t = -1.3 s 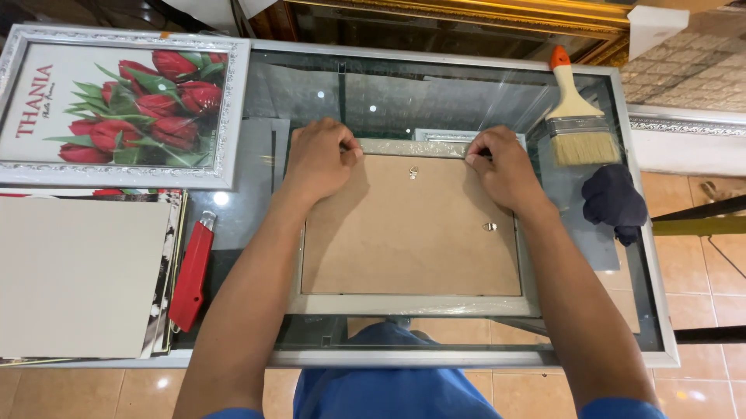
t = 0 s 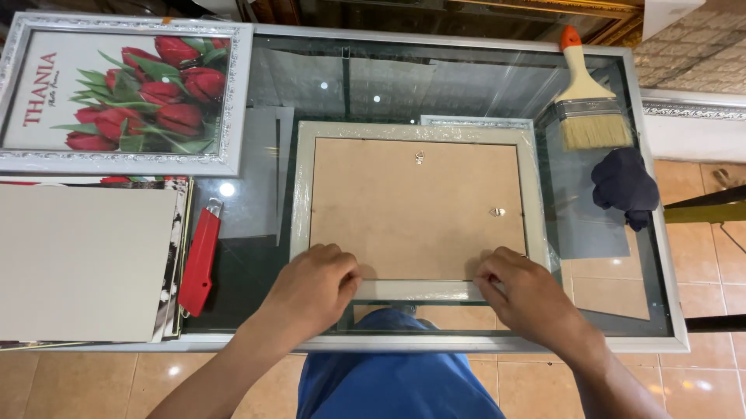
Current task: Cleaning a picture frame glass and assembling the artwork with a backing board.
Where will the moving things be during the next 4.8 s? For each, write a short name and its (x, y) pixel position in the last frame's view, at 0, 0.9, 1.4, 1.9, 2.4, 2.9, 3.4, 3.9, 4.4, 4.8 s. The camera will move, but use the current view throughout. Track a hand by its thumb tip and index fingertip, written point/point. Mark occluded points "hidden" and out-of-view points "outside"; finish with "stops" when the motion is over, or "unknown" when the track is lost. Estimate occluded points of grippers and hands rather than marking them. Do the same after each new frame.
brown backing board: (417, 209) (417, 209) (417, 209) (417, 209) (417, 209) (417, 209) (417, 209) (408, 212) (411, 218) (411, 14)
left hand: (351, 274)/(348, 274) (329, 242)/(321, 242) (308, 209)/(304, 218) (298, 209)/(294, 216) (352, 132)/(356, 134) (351, 133)/(349, 132) (309, 120)/(301, 124) (303, 115)/(302, 128) (317, 124)/(307, 131) (312, 132)/(305, 134)
right hand: (482, 276)/(485, 277) (508, 243)/(509, 246) (519, 210)/(526, 213) (523, 211)/(523, 217) (473, 140)/(475, 139) (476, 141)/(482, 142) (455, 168)/(458, 166) (417, 157)/(421, 160) (425, 165)/(417, 149) outside

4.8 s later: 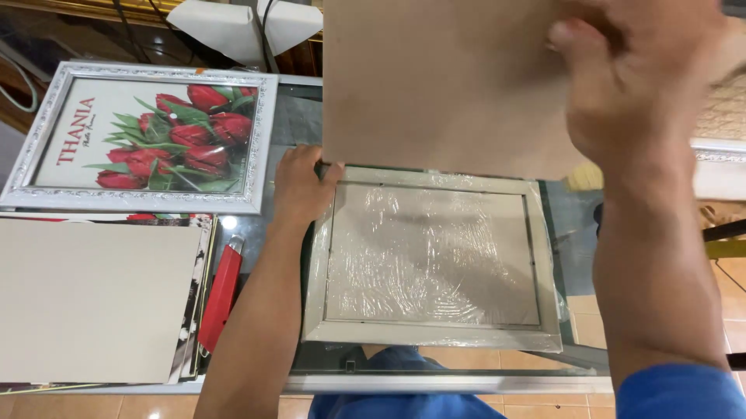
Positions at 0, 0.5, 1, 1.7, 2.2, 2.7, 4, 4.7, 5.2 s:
brown backing board: (460, 72) (430, 98) (428, 120) stops
clear plastic film: (429, 250) (429, 250) (429, 250) (429, 250) (435, 245) (422, 238) (356, 122) stops
artwork sheet with gray back: (429, 255) (429, 255) (429, 255) (429, 255) (429, 255) (429, 255) (429, 255) (443, 257) (462, 224)
left hand: (337, 166)/(329, 167) (338, 165)/(333, 168) (337, 166)/(333, 166) (366, 221)/(348, 207) (371, 226)/(367, 232) (379, 254)/(369, 249) (358, 182)/(333, 148) (368, 208)/(316, 150) (329, 155)/(305, 142)
right hand: (563, 27)/(561, 32) (440, 41)/(431, 32) (465, 101)/(460, 78) (489, 235)/(505, 218) (494, 223)/(496, 222) (534, 210)/(549, 160) (517, 207)/(521, 179) (584, 192)/(566, 175) (550, 218)/(541, 210)

